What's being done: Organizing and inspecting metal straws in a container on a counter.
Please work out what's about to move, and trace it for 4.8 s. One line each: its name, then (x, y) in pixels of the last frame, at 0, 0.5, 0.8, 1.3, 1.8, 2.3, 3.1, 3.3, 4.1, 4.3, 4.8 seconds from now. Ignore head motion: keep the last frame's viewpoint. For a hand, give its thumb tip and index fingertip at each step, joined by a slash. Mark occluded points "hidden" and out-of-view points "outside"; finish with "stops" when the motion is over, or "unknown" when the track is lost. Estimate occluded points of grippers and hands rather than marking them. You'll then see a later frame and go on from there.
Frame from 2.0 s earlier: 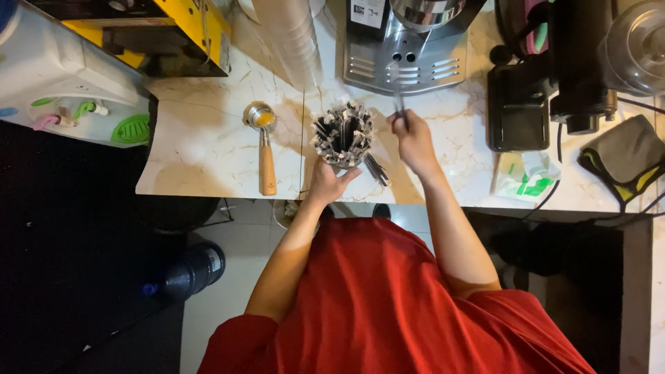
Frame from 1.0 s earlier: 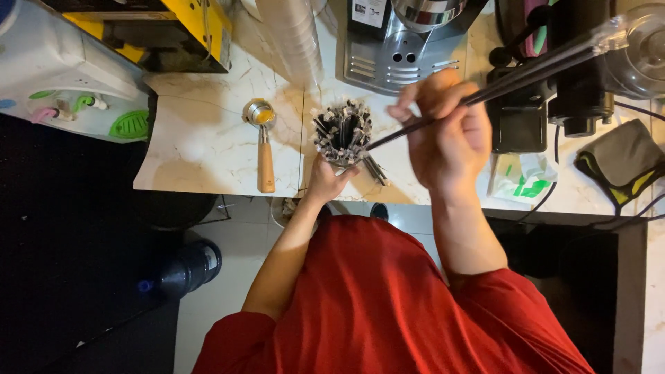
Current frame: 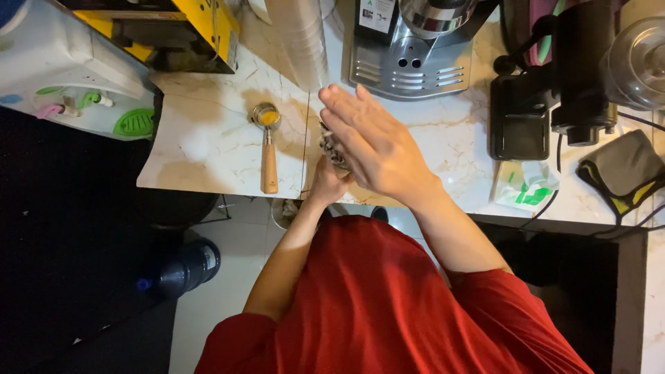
cup of wrapped black straws: (331, 149) (349, 138) (350, 139) (350, 136) (346, 137) (346, 137) (346, 137) (346, 139) (337, 144) (338, 146) (349, 139)
small bunch of wrapped black straws: hidden hidden hidden (385, 143) (430, 117) (435, 117) (487, 93) (413, 73) hidden hidden hidden
left hand: (361, 172)/(343, 141) (368, 176)/(355, 152) (374, 169)/(356, 168) (367, 172)/(359, 157) (366, 172)/(351, 146) (366, 172)/(354, 149) (366, 174)/(352, 149) (363, 172)/(357, 159) (362, 172)/(354, 152) (364, 173)/(354, 147) (362, 173)/(348, 150)
right hand: (332, 140)/(323, 112) (399, 115)/(400, 98) (373, 165)/(379, 154) (383, 151)/(384, 147) (427, 124)/(419, 121) (414, 132)/(416, 127) (461, 117)/(444, 107) (380, 96)/(372, 93) (328, 133)/(324, 93) (350, 149)/(328, 109) (372, 165)/(378, 153)

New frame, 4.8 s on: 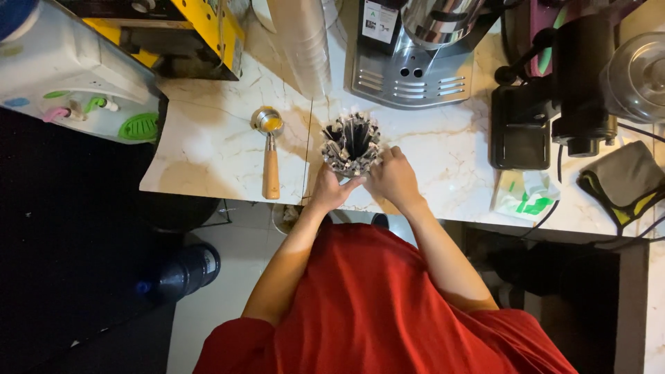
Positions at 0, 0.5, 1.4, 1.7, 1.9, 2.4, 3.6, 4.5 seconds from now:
cup of wrapped black straws: (351, 144) (352, 145) (353, 143) (352, 142) (352, 142) (349, 143) (336, 154) (355, 145)
small bunch of wrapped black straws: hidden hidden (441, 122) (430, 130) (416, 138) (463, 142) hidden hidden
right hand: (374, 170)/(380, 159) (380, 168)/(386, 159) (430, 133)/(429, 125) (411, 140)/(411, 136) (401, 148)/(399, 145) (413, 146)/(416, 139) (347, 162)/(332, 131) (375, 168)/(378, 159)

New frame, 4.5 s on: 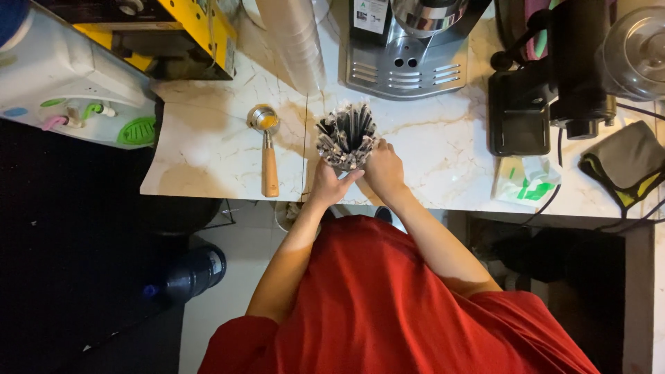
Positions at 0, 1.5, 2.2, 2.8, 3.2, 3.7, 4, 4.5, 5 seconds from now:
cup of wrapped black straws: (346, 137) (343, 134) (343, 139) (342, 142) (332, 147) (332, 132) (342, 129) (349, 128) (341, 134)
small bunch of wrapped black straws: hidden (426, 122) (453, 103) (375, 131) hidden hidden hidden hidden hidden
left hand: (364, 171)/(351, 148) (360, 172)/(345, 150) (363, 173)/(356, 158) (363, 178)/(347, 148) (362, 175)/(350, 149) (354, 193)/(314, 130) (371, 191)/(330, 110) (366, 151)/(361, 122) (370, 154)/(333, 100)
right hand: (370, 161)/(373, 152) (415, 124)/(411, 123) (400, 121)/(389, 124) (343, 135)/(361, 88) (330, 142)/(318, 108) (383, 155)/(379, 81) (381, 157)/(367, 89) (328, 165)/(365, 97) (335, 175)/(353, 88)

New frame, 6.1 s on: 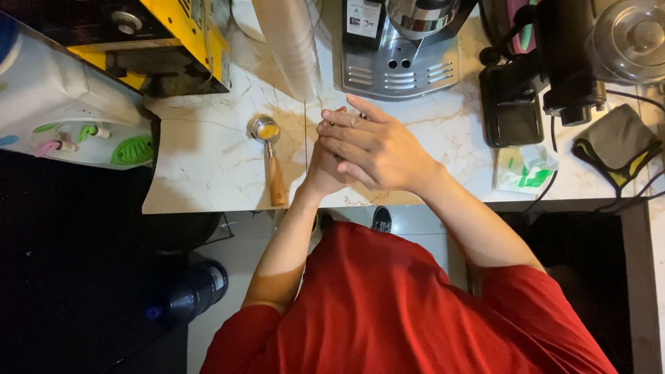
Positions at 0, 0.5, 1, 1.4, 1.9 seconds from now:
left hand: (383, 160)/(354, 117) (374, 165)/(341, 111) (372, 167)/(340, 117) stops
right hand: (338, 168)/(324, 139) (350, 166)/(327, 113) (339, 126)/(333, 91) (309, 117)/(319, 80) (297, 110)/(301, 70)

